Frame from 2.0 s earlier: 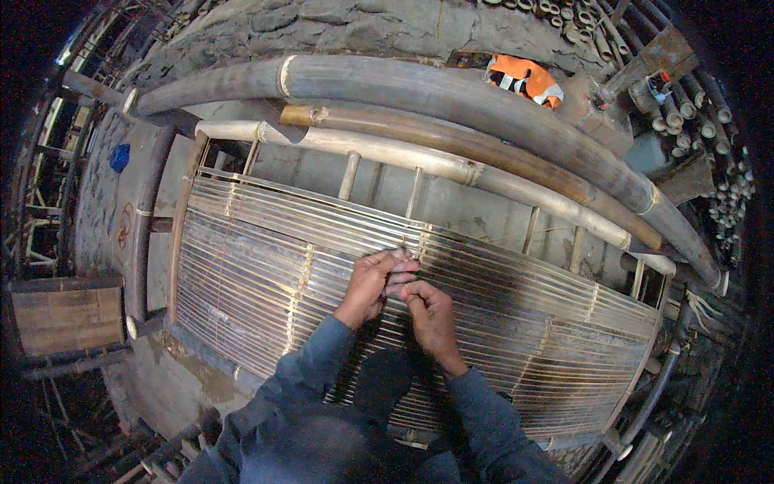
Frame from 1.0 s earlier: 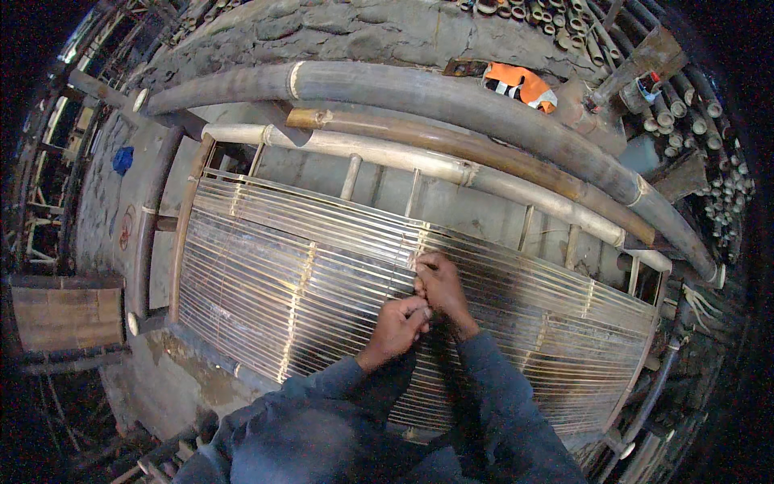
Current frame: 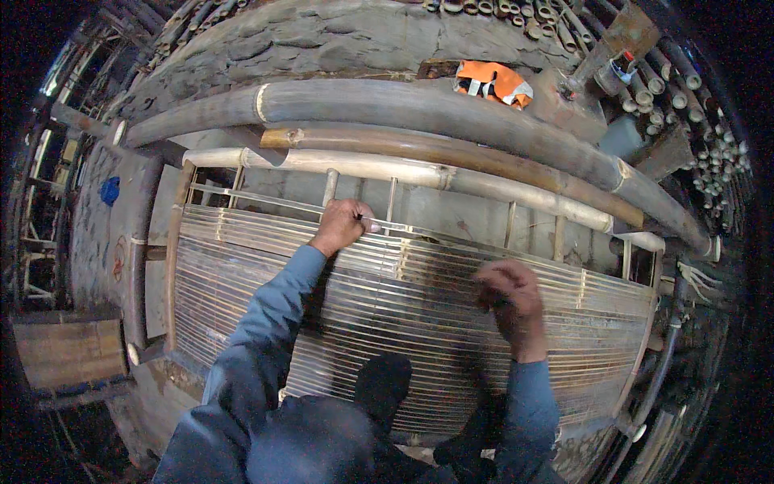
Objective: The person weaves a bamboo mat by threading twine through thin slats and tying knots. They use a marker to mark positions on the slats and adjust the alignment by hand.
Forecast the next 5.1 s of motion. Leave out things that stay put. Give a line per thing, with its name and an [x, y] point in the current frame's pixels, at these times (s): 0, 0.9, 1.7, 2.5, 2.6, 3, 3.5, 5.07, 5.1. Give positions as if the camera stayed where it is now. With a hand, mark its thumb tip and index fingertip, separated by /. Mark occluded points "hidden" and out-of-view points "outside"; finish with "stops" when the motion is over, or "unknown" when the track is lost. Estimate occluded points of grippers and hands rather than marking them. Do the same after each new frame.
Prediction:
thin pale twine: [438, 254] [397, 242] [391, 241] [394, 245] [397, 246] [390, 246] [382, 248] [394, 244] [396, 244]
left hand: [373, 227]/[368, 221] [383, 231]/[373, 234] [380, 238]/[385, 243] [370, 256]/[384, 239] [374, 256]/[381, 236] [378, 256]/[386, 232] [375, 259]/[383, 242] [330, 209]/[333, 204] [333, 214]/[337, 210]
right hand: [493, 278]/[485, 281] [406, 236]/[405, 235] [404, 242]/[403, 238] [408, 243]/[404, 235] [413, 244]/[413, 236] [398, 234]/[406, 234] [380, 245]/[379, 247] [454, 259]/[457, 242] [473, 264]/[472, 248]

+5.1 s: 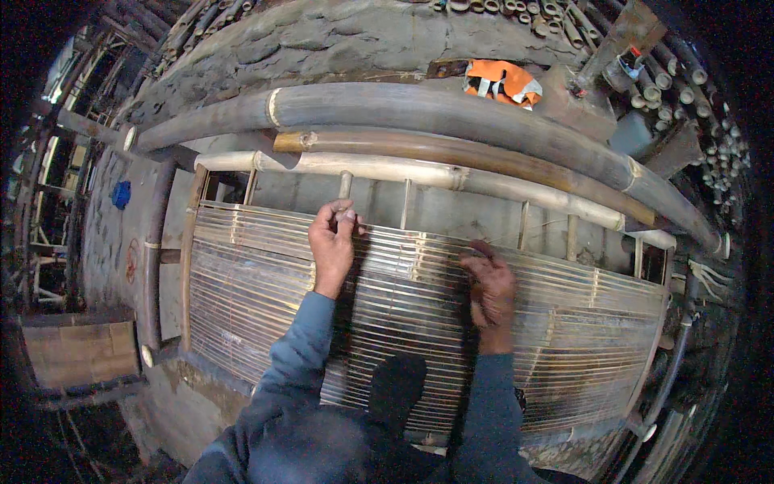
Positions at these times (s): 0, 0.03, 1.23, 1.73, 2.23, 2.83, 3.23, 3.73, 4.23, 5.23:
thin pale twine: [414, 244] [415, 245] [418, 259] [408, 269] [415, 251] [403, 264] [404, 254] [430, 239] [495, 289] [397, 258]
left hand: [349, 210]/[353, 205] [353, 215]/[356, 211] [383, 240]/[387, 230] [396, 218]/[393, 215] [400, 216]/[396, 214] [398, 217]/[394, 216] [398, 217]/[395, 214] [394, 219]/[388, 211] [414, 260]/[401, 256] [390, 263]/[388, 249]
right hand: [472, 260]/[475, 243] [491, 265]/[490, 249] [422, 258]/[418, 259] [423, 252]/[419, 253] [423, 222]/[429, 226] [407, 235]/[424, 237] [409, 233]/[418, 234] [462, 219]/[455, 219] [617, 299]/[609, 307] [442, 232]/[448, 232]

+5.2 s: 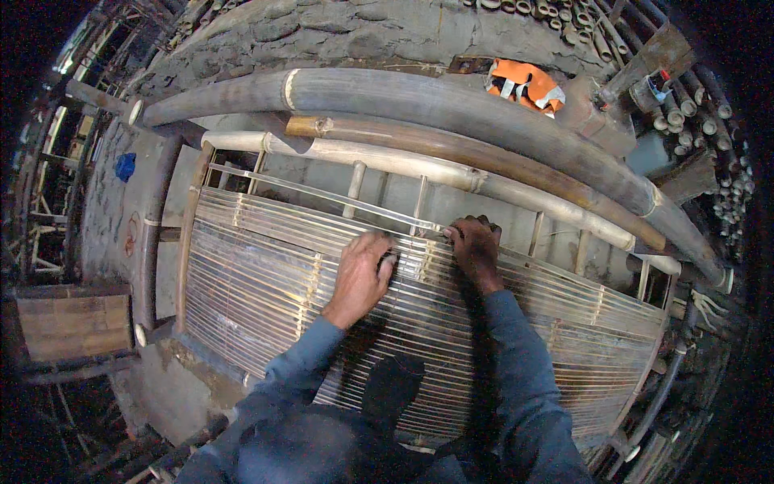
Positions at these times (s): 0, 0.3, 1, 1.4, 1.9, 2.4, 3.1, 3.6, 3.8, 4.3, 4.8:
thin pale twine: [402, 257] [410, 248] [429, 256] [433, 282] [456, 274] [419, 238] [423, 250] [425, 244] [428, 245] [418, 239] [423, 232]
left hand: [395, 260]/[394, 246] [390, 232]/[397, 221] [391, 230]/[400, 221] [391, 231]/[399, 223] [389, 229]/[398, 222] [390, 223]/[397, 221] [398, 225]/[399, 222] [397, 228]/[400, 224] [401, 234]/[401, 225] stops
right hand: [449, 232]/[455, 232] [447, 228]/[459, 222] [426, 263]/[429, 261] [452, 295]/[446, 292] [491, 306]/[491, 301] [420, 224]/[429, 228] [424, 257]/[431, 251] [432, 246]/[434, 240] [436, 245]/[437, 238] [421, 228]/[434, 232] [435, 201]/[427, 204]

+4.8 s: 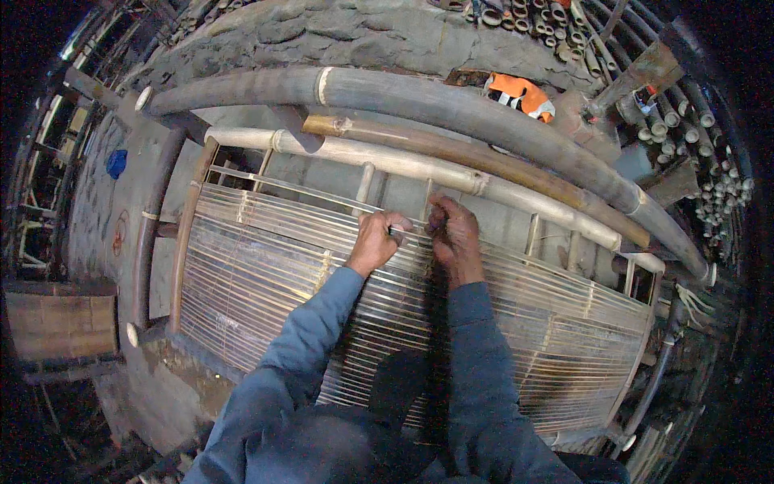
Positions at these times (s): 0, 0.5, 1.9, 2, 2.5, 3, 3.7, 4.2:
thin pale twine: [429, 231] [422, 236] [416, 255] [412, 257] [426, 259] [421, 305] [435, 248] [460, 314]
left hand: [402, 236]/[409, 227] [398, 233]/[404, 208] [403, 282]/[405, 265] [383, 288]/[383, 276] [417, 255]/[423, 260] [417, 325]/[419, 331] [247, 194]/[234, 197] [419, 255]/[437, 257]
right hand: [442, 202]/[433, 205] [418, 221]/[433, 225] [450, 255]/[451, 247] [437, 255]/[438, 245] [427, 256]/[428, 257] [420, 261]/[412, 270] [546, 295]/[541, 295] [531, 401]/[527, 398]

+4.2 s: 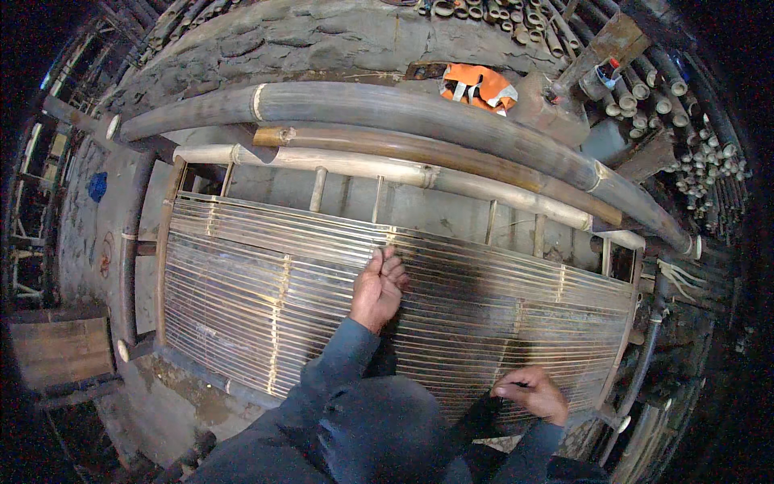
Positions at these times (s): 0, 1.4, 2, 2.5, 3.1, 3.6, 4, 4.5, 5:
thin pale twine: [423, 309] [403, 237] [403, 234] [381, 238] [380, 236] [384, 239] [378, 233] [342, 225] [391, 240]
left hand: [381, 252]/[400, 254] [375, 212]/[354, 217] [373, 219]/[356, 225] [371, 221]/[360, 229] [375, 231]/[373, 232] [370, 225]/[365, 227] [360, 220]/[363, 222] [270, 201]/[279, 203] [324, 237]/[327, 224]
right hand: [502, 393]/[499, 389] [406, 235]/[405, 231] [410, 232]/[413, 228] [380, 227]/[392, 231] [381, 232]/[386, 237] [394, 237]/[400, 228] [414, 228]/[410, 215] [388, 230]/[396, 208] [456, 257]/[463, 237]

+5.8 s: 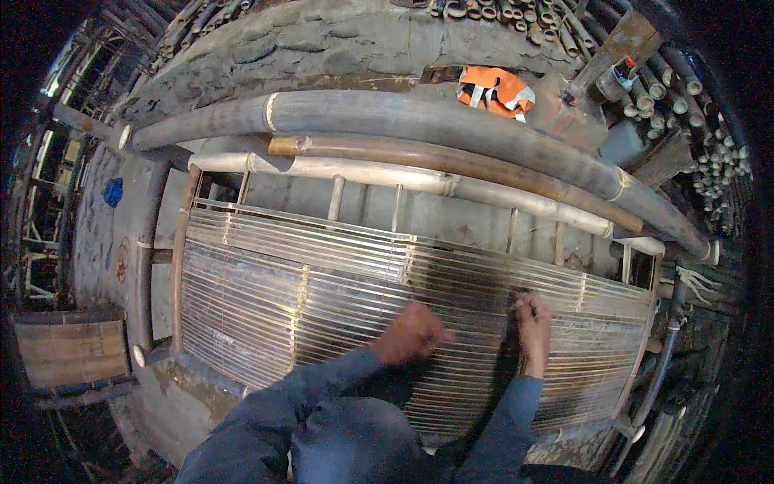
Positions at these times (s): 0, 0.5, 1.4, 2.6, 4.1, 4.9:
thin pale twine: [450, 290] [431, 288] [390, 231] [405, 247] [394, 279] [406, 295]
left hand: [444, 340]/[431, 339] [451, 388]/[459, 377] [376, 227]/[379, 220] [361, 196]/[367, 192] [382, 317]/[395, 325] [424, 336]/[427, 345]
right hand: [521, 303]/[520, 297] [437, 277]/[439, 278] [397, 225]/[401, 221] [471, 280]/[468, 282] [403, 259]/[406, 256] [431, 304]/[426, 314]

